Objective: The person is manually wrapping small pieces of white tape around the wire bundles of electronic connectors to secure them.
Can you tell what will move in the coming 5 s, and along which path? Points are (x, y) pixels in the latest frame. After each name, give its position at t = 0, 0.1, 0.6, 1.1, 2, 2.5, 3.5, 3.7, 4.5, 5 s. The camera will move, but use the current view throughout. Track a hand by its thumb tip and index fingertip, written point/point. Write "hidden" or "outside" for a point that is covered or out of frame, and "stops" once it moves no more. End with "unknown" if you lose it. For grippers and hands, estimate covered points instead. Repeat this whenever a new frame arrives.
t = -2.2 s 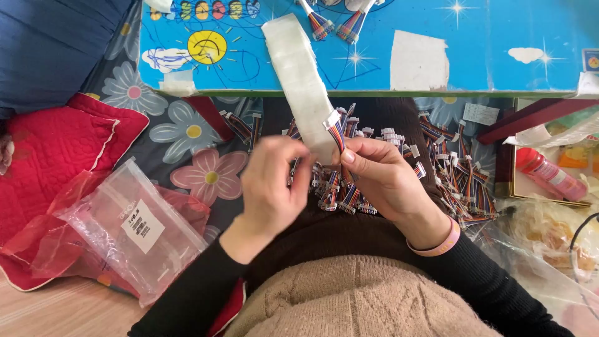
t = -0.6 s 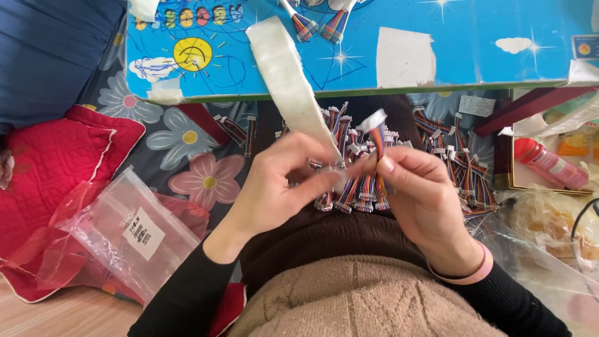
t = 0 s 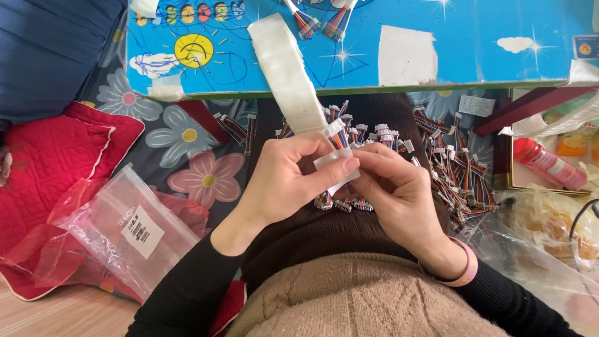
multicolored wire connector bundle: (344, 161) (342, 159) (336, 168) (344, 170) (348, 175) (345, 179) (345, 174) (344, 175) (419, 67) (407, 18)
small white tape piece: (336, 168) (334, 166) (333, 168) (340, 163) (346, 175) (343, 180) (346, 175) (345, 175) (420, 69) (408, 18)
left hand: (353, 164)/(337, 177) (351, 162)/(333, 175) (333, 139)/(328, 153) (344, 185)/(349, 181) (344, 179)/(341, 177) (351, 181)/(337, 180) (363, 187)/(361, 171) (363, 189)/(365, 174) (373, 176)/(368, 168) (360, 157)/(343, 160)
right hand: (348, 173)/(338, 159) (349, 175)/(335, 163) (354, 180)/(354, 175) (355, 180)/(356, 177) (356, 182)/(357, 172) (376, 177)/(349, 174) (356, 187)/(349, 184) (361, 183)/(344, 174) (422, 75)/(427, 98) (439, 27)/(427, 22)

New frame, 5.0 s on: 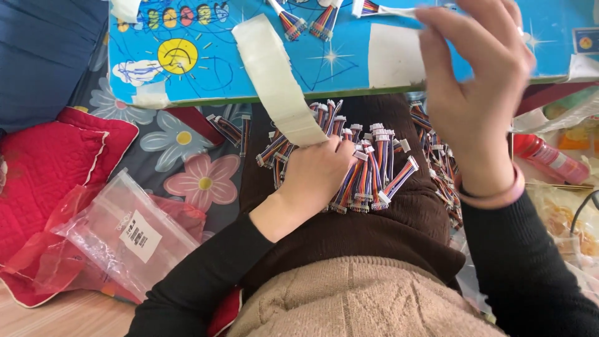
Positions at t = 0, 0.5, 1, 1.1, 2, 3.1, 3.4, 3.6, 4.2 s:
multicolored wire connector bundle: hidden (350, 168) (360, 171) (347, 182) (336, 196) (349, 140) stops
left hand: (356, 156)/(339, 160) (329, 150)/(331, 143) (339, 171)/(335, 146) (339, 173)/(344, 175) (336, 199)/(343, 189) (310, 144)/(310, 152) (311, 149)/(310, 146) (313, 146)/(313, 143) (312, 149)/(317, 140)
right hand: (430, 22)/(418, 17) (381, 137)/(360, 121) (346, 180)/(334, 191) (330, 193)/(328, 214) (338, 203)/(339, 212) (350, 147)/(340, 143) (351, 142)/(342, 144) stops

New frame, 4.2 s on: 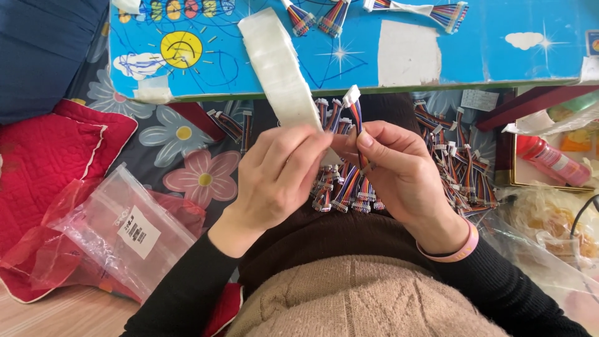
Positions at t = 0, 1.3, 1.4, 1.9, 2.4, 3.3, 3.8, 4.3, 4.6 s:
multicolored wire connector bundle: (360, 133) (380, 133) (370, 148) (369, 153) (355, 160) (350, 159) stops
small white tape piece: hidden (321, 175) (325, 174) (337, 159) (343, 172) (340, 166) stops
left hand: (321, 143)/(327, 134) (322, 184)/(304, 171) (332, 175)/(309, 166) (336, 163)/(330, 163) (357, 169)/(337, 182) (354, 159)/(332, 180) (351, 153)/(333, 175) (351, 152)/(335, 172) (354, 151)/(340, 169)
right hand: (362, 139)/(354, 139) (382, 139)/(370, 145) (372, 156)/(361, 160) (373, 159)/(360, 152) (356, 162)/(347, 153) (347, 167)/(342, 160) (347, 169)/(340, 161) (350, 169)/(342, 157) (350, 163)/(340, 156)

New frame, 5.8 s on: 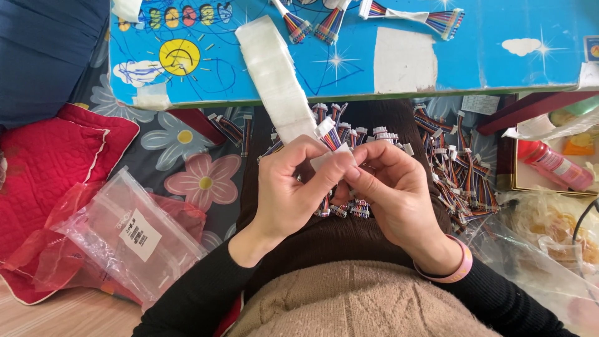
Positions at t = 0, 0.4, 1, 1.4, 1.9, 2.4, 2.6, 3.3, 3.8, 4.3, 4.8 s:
multicolored wire connector bundle: (343, 159) (341, 157) (343, 157) (342, 159) (342, 161) (342, 163) (343, 158) (347, 155) (348, 174) (367, 178) (363, 181)
small white tape piece: (333, 161) (339, 162) (340, 162) (333, 160) (333, 161) (339, 171) (335, 162) (348, 156) (349, 155) (360, 167) (360, 180)
left hand: (357, 160)/(343, 170) (338, 148)/(334, 168) (337, 148)/(335, 169) (346, 157)/(335, 172) (353, 162)/(336, 172) (333, 158)/(328, 182) (349, 164)/(334, 171) (341, 153)/(337, 158) (342, 218)/(364, 170) (354, 185)/(351, 176) (356, 198)/(353, 193)
right hand: (348, 169)/(350, 164) (347, 174)/(350, 168) (350, 171)/(353, 165) (348, 170)/(353, 165) (345, 171)/(349, 165) (354, 170)/(353, 168) (354, 169)/(352, 164) (361, 167)/(365, 165) (368, 179)/(371, 177) (367, 183)/(381, 178) (368, 190)/(364, 183)

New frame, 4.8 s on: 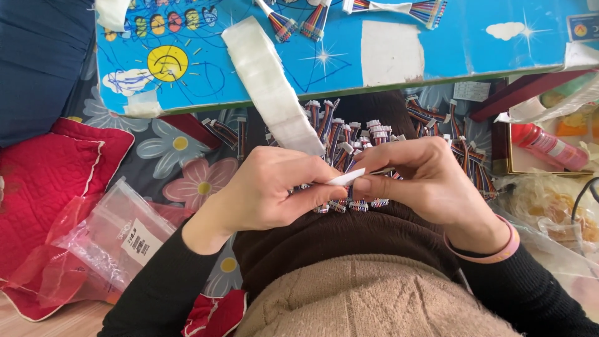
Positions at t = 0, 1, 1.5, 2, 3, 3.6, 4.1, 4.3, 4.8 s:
multicolored wire connector bundle: (348, 178) (327, 177) (337, 151) (316, 90) outside stops
multicolored wire connector bundle: hidden hidden hidden hidden (359, 152) (340, 168) (330, 178) (336, 131) (342, 131)
long white tape strip: (269, 87) (269, 87) (269, 87) (269, 87) (269, 87) (269, 87) (269, 87) (263, 81) (268, 74)
small white tape piece: (346, 177) (325, 176) (341, 150) (321, 96) outside stops
left hand: (341, 196)/(337, 191) (333, 178)/(325, 174) (352, 159)/(353, 146) unknown
right hand: (354, 187)/(350, 180) (347, 181)/(339, 171) (365, 153)/(354, 149) (352, 167)/(360, 146) (357, 162)/(357, 169) (345, 176)/(340, 186) (337, 181)/(333, 191) (334, 131)/(326, 141) (347, 135)/(338, 147)

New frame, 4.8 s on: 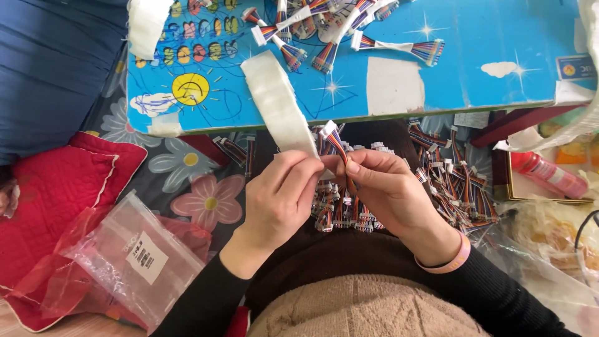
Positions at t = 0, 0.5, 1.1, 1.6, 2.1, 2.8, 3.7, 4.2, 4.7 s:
multicolored wire connector bundle: (345, 159) (352, 155) (353, 156) (349, 157) (369, 164) (370, 164) (376, 166) (379, 167) (389, 164)
long white tape strip: (280, 110) (283, 112) (283, 111) (290, 128) (276, 108) stops
small white tape piece: hidden hidden hidden hidden (330, 182) (343, 174) (348, 169) (349, 169) (357, 167)
left hand: (316, 163)/(322, 164) (315, 171)/(316, 172) (315, 168)/(320, 172) (304, 212)/(311, 212) (331, 195)/(308, 155) (353, 184)/(346, 181) (330, 175)/(343, 153) (323, 165)/(332, 140) (351, 187)/(349, 170)
right hand: (350, 163)/(341, 173) (353, 160)/(345, 171) (352, 159)/(343, 168) (353, 161)/(345, 165) (374, 171)/(368, 173) (374, 171)/(365, 166) (376, 175)/(367, 168) (380, 177)/(368, 168) (391, 174)/(380, 171)

